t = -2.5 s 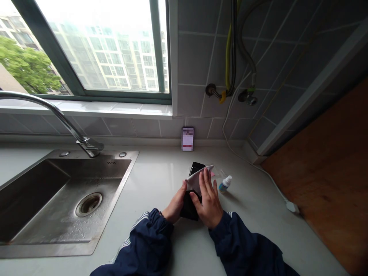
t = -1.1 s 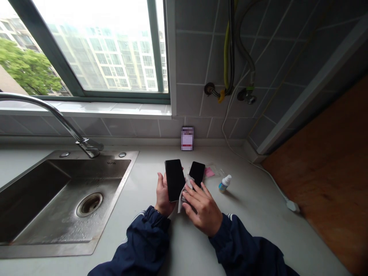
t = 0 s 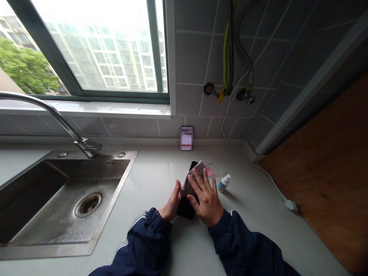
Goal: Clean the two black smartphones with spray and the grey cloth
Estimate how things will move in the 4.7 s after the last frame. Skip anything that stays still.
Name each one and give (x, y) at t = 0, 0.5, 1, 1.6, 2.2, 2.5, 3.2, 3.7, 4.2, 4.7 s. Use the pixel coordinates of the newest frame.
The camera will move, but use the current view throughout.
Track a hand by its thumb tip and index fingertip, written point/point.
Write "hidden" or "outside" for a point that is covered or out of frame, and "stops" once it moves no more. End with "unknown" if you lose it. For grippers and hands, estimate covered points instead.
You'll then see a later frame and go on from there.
black smartphone with square corners: (189, 201) (187, 200) (181, 179) (175, 179) (179, 181) (184, 179) (203, 169) (201, 172) (199, 174) (193, 173)
black smartphone with rounded corners: (194, 165) (194, 165) (194, 165) (194, 165) (194, 165) (194, 165) (194, 165) (193, 180) (191, 179) (181, 181)
grey cleaning cloth: (193, 179) (190, 182) (182, 189) (182, 233) stops
left hand: (179, 179)/(193, 176) (179, 179)/(191, 175) (167, 172)/(182, 167) (161, 171)/(175, 164) (169, 171)/(182, 167) (173, 171)/(182, 170) (186, 180)/(183, 173) (190, 182)/(185, 174) (191, 184)/(184, 172) (182, 178)/(179, 170)
right hand: (189, 195)/(189, 176) (188, 198)/(186, 180) (185, 209)/(175, 201) (180, 218)/(180, 218) (186, 193)/(184, 203) (190, 189)/(189, 199) (205, 179)/(201, 179) (204, 179)/(199, 182) (201, 181)/(196, 183) (197, 184)/(192, 184)

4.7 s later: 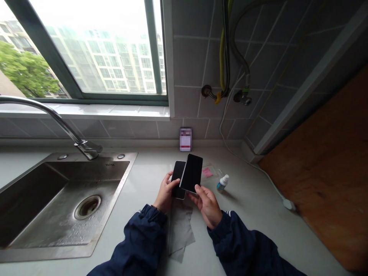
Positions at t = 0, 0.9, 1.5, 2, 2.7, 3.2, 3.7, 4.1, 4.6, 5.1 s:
black smartphone with square corners: (191, 173) (197, 175) (197, 179) stops
small white spray bottle with blue label: (223, 182) (223, 182) (223, 182) (223, 182) (223, 182) (223, 182) (224, 182) (224, 179) (209, 190) (209, 188)
left hand: (181, 178)/(178, 171) (164, 169)/(176, 166) (164, 170)/(177, 166) (166, 171)/(177, 167) (168, 172)/(179, 167) stops
right hand: (196, 184)/(191, 184) (198, 179)/(201, 188) (197, 186)/(200, 190) (205, 186)/(202, 188) (213, 185)/(205, 185) (220, 185)/(218, 198) (217, 178)/(229, 169) (219, 176)/(221, 179) (209, 182)/(209, 185) (207, 184)/(204, 186)

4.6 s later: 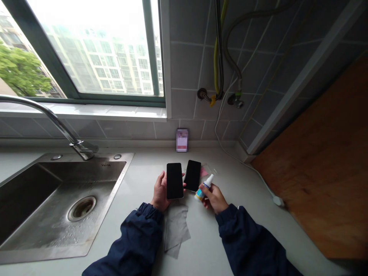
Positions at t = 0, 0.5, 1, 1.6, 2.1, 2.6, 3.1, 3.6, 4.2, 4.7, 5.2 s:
small white spray bottle with blue label: (204, 188) (205, 186) (203, 192) (198, 192) (193, 185) (194, 185) (188, 195) (209, 180) (221, 177) stops
left hand: (167, 172)/(176, 167) (167, 171)/(177, 167) (167, 171)/(178, 168) (171, 175)/(181, 170) (174, 178)/(178, 176) (174, 179)/(178, 171) (169, 175)/(177, 168) (168, 175)/(177, 169) (168, 175)/(176, 169) stops
right hand: (205, 180)/(205, 183) (203, 182)/(200, 185) (203, 187)/(196, 188) (194, 194)/(192, 178) (190, 187)/(188, 173) (191, 185)/(189, 172) (185, 198)/(180, 186) (203, 179)/(206, 169) (214, 172)/(217, 172) (220, 173)/(229, 166) (174, 220)/(175, 213)

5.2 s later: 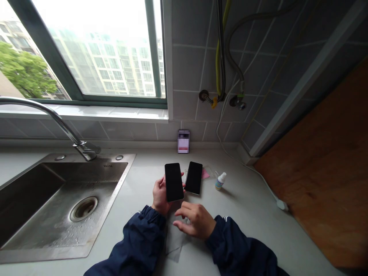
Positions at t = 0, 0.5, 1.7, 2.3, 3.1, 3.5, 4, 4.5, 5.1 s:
black smartphone with rounded corners: (174, 182) (174, 182) (168, 178) (175, 182) (181, 191) (176, 186) (181, 192) (180, 191) (177, 179)
grey cleaning cloth: (175, 237) (175, 236) (176, 230) (180, 210) (190, 193) (181, 184) (189, 180) (186, 184) (175, 194)
left hand: (166, 177)/(177, 170) (166, 177)/(176, 170) (159, 174)/(169, 166) (166, 177)/(178, 170) (180, 183)/(189, 177) (170, 176)/(182, 173) (177, 179)/(188, 176) (176, 179)/(187, 178) (161, 174)/(183, 175)
right hand: (174, 223)/(175, 216) (174, 224)/(174, 221) (174, 209)/(170, 202) (185, 197)/(182, 197) (194, 191)/(192, 183) (172, 222)/(174, 192) (181, 205)/(183, 182) (173, 214)/(177, 186) (166, 237)/(164, 205)

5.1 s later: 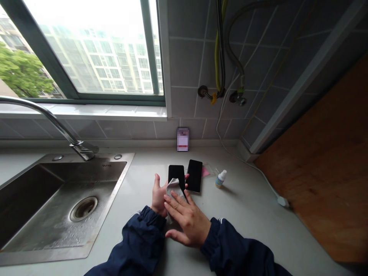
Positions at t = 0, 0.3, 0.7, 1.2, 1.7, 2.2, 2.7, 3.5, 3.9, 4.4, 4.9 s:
black smartphone with rounded corners: (177, 177) (176, 177) (181, 177) (183, 197) (183, 198) (175, 177) (175, 176) (183, 190) (179, 184) (172, 180) (166, 178)
grey cleaning cloth: (174, 193) (174, 194) (178, 188) (191, 176) (190, 176) (176, 191) (178, 190) (193, 176) (187, 183) (182, 187) (179, 189)
left hand: (161, 173)/(183, 173) (160, 173)/(181, 172) (165, 174)/(185, 172) (177, 184)/(191, 177) (179, 189)/(189, 173) (163, 172)/(183, 170) (168, 173)/(185, 171) (179, 178)/(190, 177) (172, 175)/(185, 175) (164, 171)/(181, 169) (157, 171)/(168, 164)
right hand: (166, 236)/(163, 204) (168, 229)/(164, 203) (169, 221)/(169, 193) (182, 196)/(184, 176) (182, 197)/(185, 177) (172, 218)/(167, 194) (171, 218)/(169, 192) (184, 195)/(189, 175) (180, 203)/(181, 181) (176, 211)/(174, 189) (173, 217)/(170, 194)

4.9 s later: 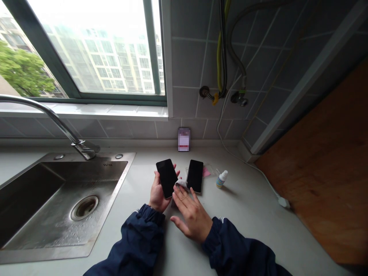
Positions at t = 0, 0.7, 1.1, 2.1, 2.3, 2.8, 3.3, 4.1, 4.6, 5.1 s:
black smartphone with rounded corners: (167, 178) (173, 178) (181, 177) (184, 192) (185, 192) (183, 200) (178, 177) (170, 177) (177, 177) (184, 193)
grey cleaning cloth: (181, 189) (175, 194) (179, 190) (196, 177) (195, 178) (191, 175) (177, 190) (174, 193) (179, 190) (190, 181)
left hand: (159, 171)/(170, 164) (158, 173)/(172, 167) (164, 174)/(182, 169) (178, 179)/(189, 174) (178, 179)/(190, 173) (180, 185)/(187, 176) (165, 174)/(178, 167) (155, 173)/(172, 167) (160, 174)/(178, 168) (175, 178)/(191, 174)
right hand: (175, 217)/(172, 194) (168, 231)/(165, 202) (172, 218)/(171, 192) (186, 194)/(193, 175) (187, 194)/(194, 174) (177, 210)/(181, 183) (169, 221)/(169, 193) (169, 225)/(164, 200) (173, 218)/(170, 193) (178, 208)/(183, 182)

